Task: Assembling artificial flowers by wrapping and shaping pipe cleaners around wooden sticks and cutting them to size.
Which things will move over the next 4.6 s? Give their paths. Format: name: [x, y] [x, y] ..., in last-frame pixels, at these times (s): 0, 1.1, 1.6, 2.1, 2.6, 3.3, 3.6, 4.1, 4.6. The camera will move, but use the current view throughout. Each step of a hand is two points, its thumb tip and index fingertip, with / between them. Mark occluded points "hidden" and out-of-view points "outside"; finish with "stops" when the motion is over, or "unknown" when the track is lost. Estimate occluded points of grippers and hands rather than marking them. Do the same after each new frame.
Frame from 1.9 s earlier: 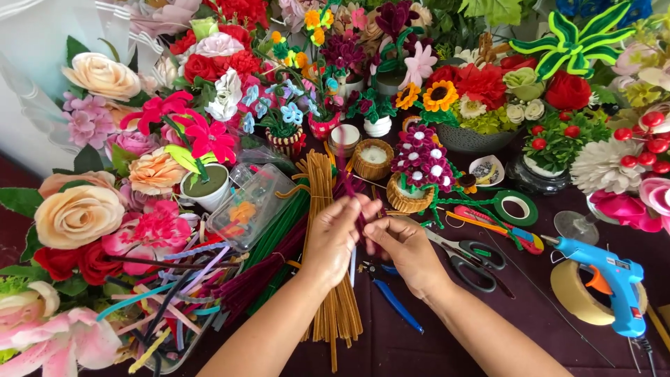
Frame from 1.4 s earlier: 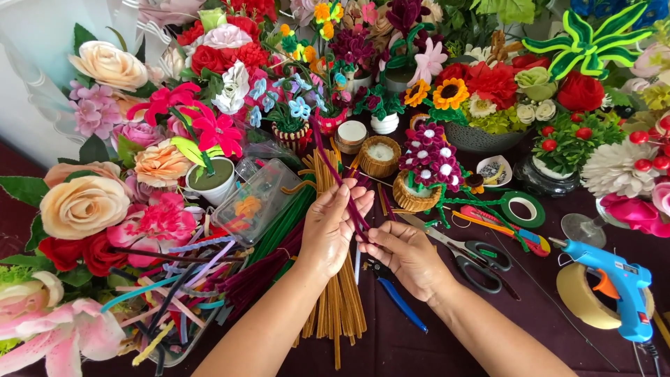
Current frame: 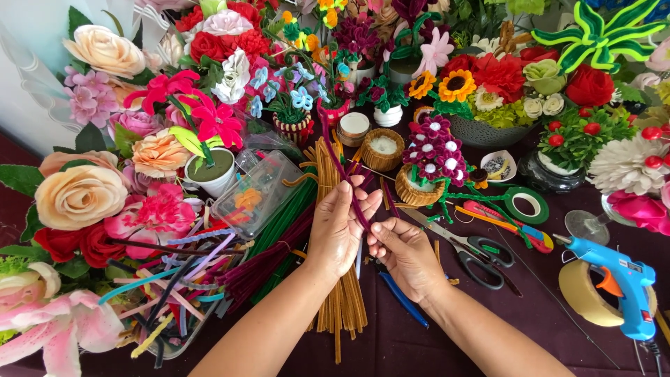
burgundy pipe cleaner: [344, 178] [369, 173] [334, 181] [336, 180] [341, 175] [392, 206] [384, 230] [386, 234] [371, 249]
left hand: [346, 185]/[361, 178] [381, 201]/[393, 191] [338, 183]/[347, 178] [341, 184]/[350, 178] [346, 181]/[359, 176] [390, 210]/[399, 205] [386, 204]/[394, 197] [396, 210]/[402, 202] [394, 226]/[405, 225]
right hand: [373, 225]/[373, 233] [378, 215]/[377, 217] [372, 225]/[367, 231] [370, 232]/[366, 221] [383, 216]/[380, 203] [401, 209]/[398, 204] [392, 220]/[392, 199] [392, 219]/[398, 196] [404, 225]/[394, 214]

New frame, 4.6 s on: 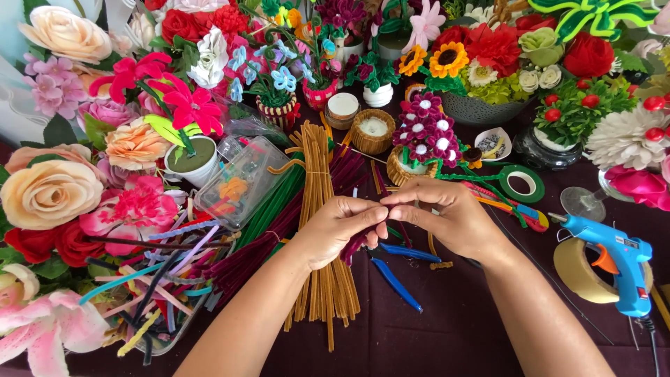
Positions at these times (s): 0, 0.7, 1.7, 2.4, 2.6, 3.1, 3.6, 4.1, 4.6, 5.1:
burgundy pipe cleaner: [359, 238] [341, 199] [344, 194] [368, 173] [368, 176] [376, 166] [353, 162] stops
green stem with burgundy bud: hidden hidden hidden [377, 221] [377, 221] [377, 221] [377, 221] [377, 221] [377, 221] [379, 199]
left hand: [383, 213]/[395, 211] [330, 177]/[336, 164] [316, 172]/[327, 166] [358, 153]/[365, 144] [357, 155]/[361, 145] [381, 169]/[382, 160] [363, 161]/[362, 150] stops
right hand: [392, 212]/[382, 201] [352, 227]/[357, 214] [373, 203]/[356, 193] [378, 196]/[370, 199] [376, 198]/[372, 195] [382, 193]/[382, 189] [373, 228]/[378, 212] [398, 207]/[394, 202] [411, 203]/[404, 202] [383, 220]/[392, 205]

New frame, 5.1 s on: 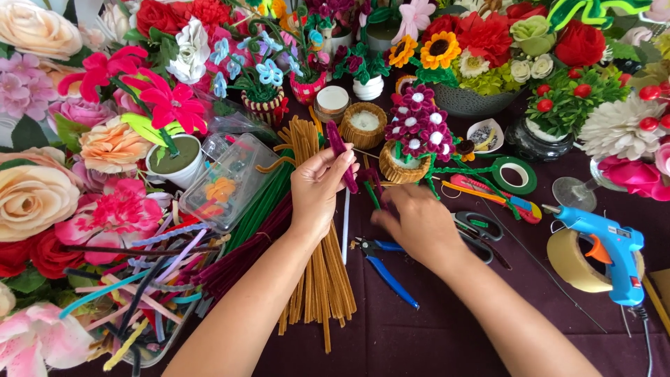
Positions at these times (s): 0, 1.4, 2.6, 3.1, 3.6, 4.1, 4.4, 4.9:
burgundy pipe cleaner: [341, 156] [381, 170] [387, 178] [385, 181] [356, 150] [338, 156] [347, 164] [354, 172]
blue-handled wire cutters: [382, 260] [411, 216] [415, 213] [414, 227] [410, 215] [394, 216] [389, 221] [387, 224]
green stem with burgundy bud: [373, 196] hidden hidden [392, 215] stops
left hand: [352, 156]/[349, 144] [383, 182]/[390, 172] [383, 187]/[394, 195] [381, 188]/[387, 202] [366, 168]/[384, 170] [341, 150]/[351, 157] [352, 158]/[358, 159] [359, 162]/[365, 165]
right hand: [377, 216]/[385, 199] [417, 228]/[383, 216] [431, 237]/[387, 218] [417, 231]/[386, 229] [410, 230]/[386, 204] [389, 233]/[387, 197] [384, 235]/[382, 197] [379, 236]/[380, 198]

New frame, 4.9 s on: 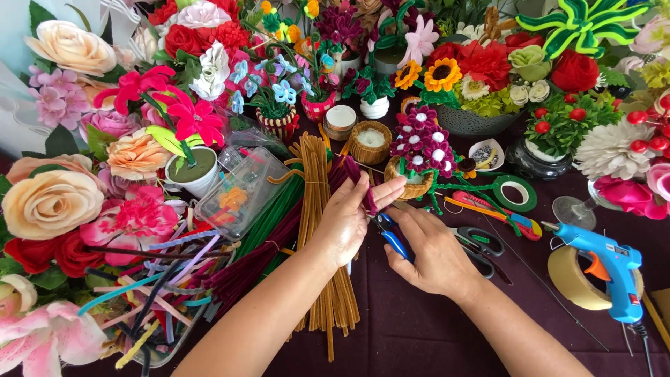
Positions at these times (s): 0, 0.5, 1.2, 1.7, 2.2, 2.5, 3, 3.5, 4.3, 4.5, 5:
burgundy pipe cleaner: [360, 185] [343, 170] [364, 179] [365, 180] [339, 171] [360, 178] [387, 195] [383, 197] [387, 194] [385, 197] [384, 203]
blue-handled wire cutters: [390, 235] [381, 241] [366, 278] stops
left hand: [365, 176]/[370, 179] [343, 161]/[358, 150] [369, 171]/[382, 168] [370, 176]/[380, 166] [340, 167]/[350, 165] [364, 176]/[382, 180] [394, 193]/[409, 185] [393, 193]/[404, 191] [383, 183]/[387, 173] [381, 181]/[384, 173] [379, 184]/[381, 168]
right hand: [383, 246]/[384, 210] [375, 257]/[381, 225] [405, 213]/[413, 195] [415, 204]/[411, 206] [397, 242]/[398, 233] [400, 213]/[398, 206] [399, 214]/[396, 211] [393, 213]/[389, 209] [395, 216]/[386, 218] [395, 215]/[389, 234] [406, 214]/[404, 201]

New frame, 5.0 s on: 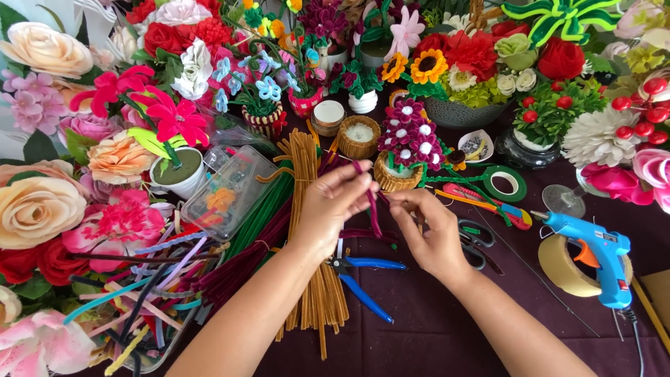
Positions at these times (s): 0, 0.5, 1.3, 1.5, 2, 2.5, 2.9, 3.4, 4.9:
burgundy pipe cleaner: [371, 199] [382, 195] [382, 199] [383, 199] [381, 206] [351, 183] [352, 181] [360, 217] hidden
short burgundy pipe cleaner piece: [358, 232] [358, 232] [358, 232] [358, 232] [358, 232] [358, 232] [356, 231] [382, 216] [375, 198]
left hand: [365, 180]/[367, 164] [390, 196]/[391, 181] [384, 190]/[388, 176] [389, 196]/[392, 181] [379, 190]/[388, 194] [351, 165]/[359, 165] [359, 172]/[359, 165] [371, 206]/[370, 196] [379, 189]/[381, 180]
right hand: [393, 209]/[390, 196] [377, 223]/[375, 216] [396, 202]/[388, 198] [390, 205]/[380, 215] [383, 210]/[376, 222] [373, 236]/[373, 232] [378, 236]/[372, 230] [387, 224]/[382, 220] [383, 219]/[386, 212]

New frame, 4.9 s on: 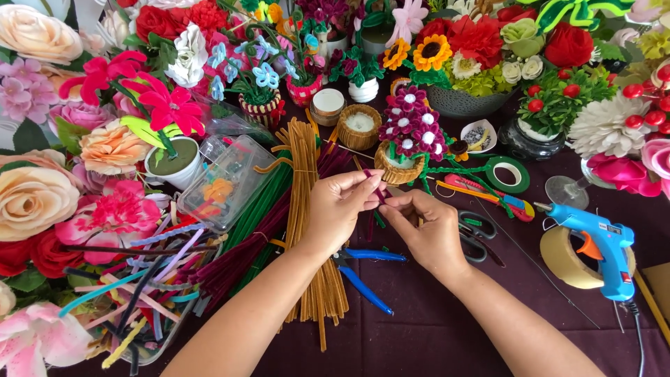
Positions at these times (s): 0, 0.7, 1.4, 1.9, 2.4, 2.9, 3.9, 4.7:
short burgundy pipe cleaner piece: [370, 227] [370, 227] [370, 227] [370, 227] [370, 227] [372, 213] [377, 186] [383, 194]
left hand: [380, 180]/[383, 171] [387, 180]/[391, 170] [384, 181]/[391, 173] [385, 177]/[389, 171] [365, 164]/[371, 160] [368, 196]/[363, 215] [388, 191]/[389, 174] [382, 183]/[388, 172]
right hand: [385, 210]/[387, 204] [381, 213]/[379, 210] [387, 205]/[390, 206] [385, 204]/[376, 210] [379, 210]/[377, 211] [385, 217]/[391, 213] [378, 215]/[372, 207] [388, 199]/[387, 195]

